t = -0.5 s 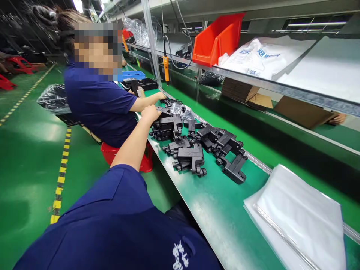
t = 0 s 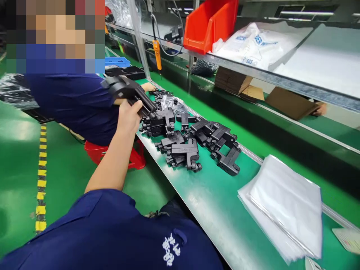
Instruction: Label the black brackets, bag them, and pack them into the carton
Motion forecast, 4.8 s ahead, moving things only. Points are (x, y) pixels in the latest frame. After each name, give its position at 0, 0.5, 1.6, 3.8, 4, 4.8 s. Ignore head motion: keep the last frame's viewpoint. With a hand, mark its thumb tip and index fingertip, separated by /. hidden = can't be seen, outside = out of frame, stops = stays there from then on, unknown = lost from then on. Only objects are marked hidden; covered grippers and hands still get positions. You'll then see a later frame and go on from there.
black plastic bracket: (129, 92) (274, 259) outside (260, 226) (264, 232) (285, 257)
left hand: (143, 98)/(148, 98) (257, 259)/(260, 233) outside/(270, 235) (241, 189)/(240, 197) unknown

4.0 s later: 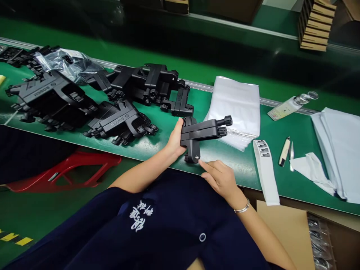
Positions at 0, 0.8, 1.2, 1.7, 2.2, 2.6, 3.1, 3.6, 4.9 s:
black plastic bracket: (210, 145) (225, 152) (225, 152) (218, 151) (208, 150) (207, 150) (231, 151) (231, 151) (204, 149)
white label backing strip: (266, 172) (266, 172) (266, 172) (266, 172) (266, 172) (266, 172) (268, 172) (252, 183) (271, 149)
small barcode label: hidden hidden hidden hidden hidden hidden hidden (271, 161) (219, 151)
right hand: (207, 173)/(202, 160) (240, 156)/(228, 147) (242, 169)/(238, 145) (239, 169)/(236, 148) (217, 161)/(223, 157) (239, 158)/(240, 146) (274, 157)/(271, 161) (276, 164)/(272, 160) (229, 147)/(228, 152)

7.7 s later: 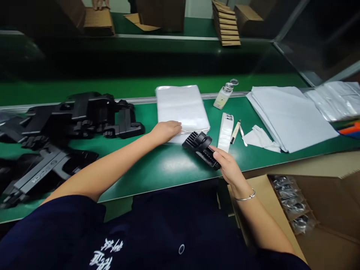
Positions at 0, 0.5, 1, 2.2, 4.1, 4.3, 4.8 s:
black plastic bracket: (201, 149) (207, 148) (208, 149) (227, 176) (155, 180) (152, 189) (175, 181)
clear plastic bag: (182, 107) (182, 110) (165, 90) (136, 152) (168, 178) (171, 187) (175, 177)
left hand: (178, 131)/(181, 129) (175, 118)/(172, 122) (151, 102)/(149, 106) (158, 156)/(160, 159) (161, 170)/(173, 155) (153, 186)/(166, 172) (174, 175)/(165, 138)
right hand: (213, 152)/(207, 147) (220, 153)/(212, 147) (221, 155)/(214, 146) (229, 177)/(224, 156) (158, 174)/(153, 169) (156, 182)/(148, 177) (162, 178)/(167, 165)

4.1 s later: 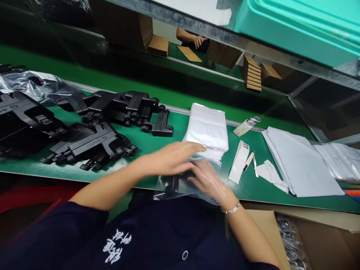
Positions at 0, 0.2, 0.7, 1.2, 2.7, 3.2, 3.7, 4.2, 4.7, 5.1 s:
black plastic bracket: (181, 180) (180, 187) (200, 186) outside hidden hidden hidden hidden hidden hidden
black plastic bracket: hidden hidden hidden hidden outside outside (189, 162) (191, 165) (191, 166) (194, 167)
clear plastic bag: (188, 182) (191, 191) (202, 185) outside hidden hidden hidden hidden hidden hidden
left hand: (197, 172)/(208, 162) (180, 185)/(190, 176) (198, 181)/(200, 146) unknown
right hand: (185, 176)/(181, 169) (189, 181)/(182, 174) (194, 179)/(197, 170) outside unknown

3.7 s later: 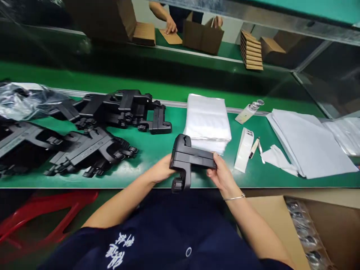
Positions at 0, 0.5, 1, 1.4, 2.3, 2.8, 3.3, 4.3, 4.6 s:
black plastic bracket: (190, 158) (193, 161) (193, 162) (196, 163) (192, 171) (192, 162) (196, 159) (188, 157) (177, 142)
right hand: (213, 151)/(206, 154) (217, 155)/(211, 162) (216, 157)/(214, 161) (217, 164)/(217, 153) (218, 161)/(213, 164) (219, 164)/(215, 163) (215, 160)/(214, 159) (210, 156)/(206, 159) (188, 179)/(183, 171)

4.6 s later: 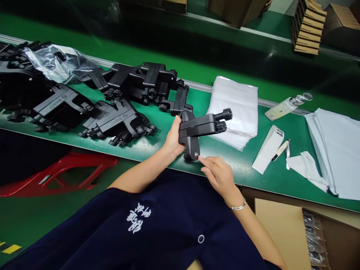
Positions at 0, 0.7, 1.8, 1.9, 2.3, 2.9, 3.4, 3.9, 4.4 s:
black plastic bracket: (199, 128) (226, 159) (212, 152) (206, 150) (206, 147) (214, 146) (214, 146) (214, 146) (205, 148)
white label backing strip: (268, 149) (268, 149) (268, 149) (268, 149) (268, 149) (263, 156) (252, 177) (262, 176) (265, 156)
small barcode label: hidden hidden hidden hidden hidden hidden (274, 158) (285, 140) (272, 139)
left hand: (177, 113)/(191, 122) (227, 133)/(231, 133) (203, 136)/(209, 145) (205, 135)/(210, 143) (208, 131)/(206, 129) (249, 143)/(248, 135) (277, 159)/(273, 156) (279, 163)/(281, 161) (200, 137)/(205, 129)
right hand: (207, 168)/(201, 159) (239, 150)/(222, 149) (223, 159)/(228, 154) (212, 163)/(223, 155) (267, 151)/(267, 143) (277, 147)/(277, 140) (281, 162)/(275, 159) (279, 153)/(282, 145) (274, 142)/(270, 143)

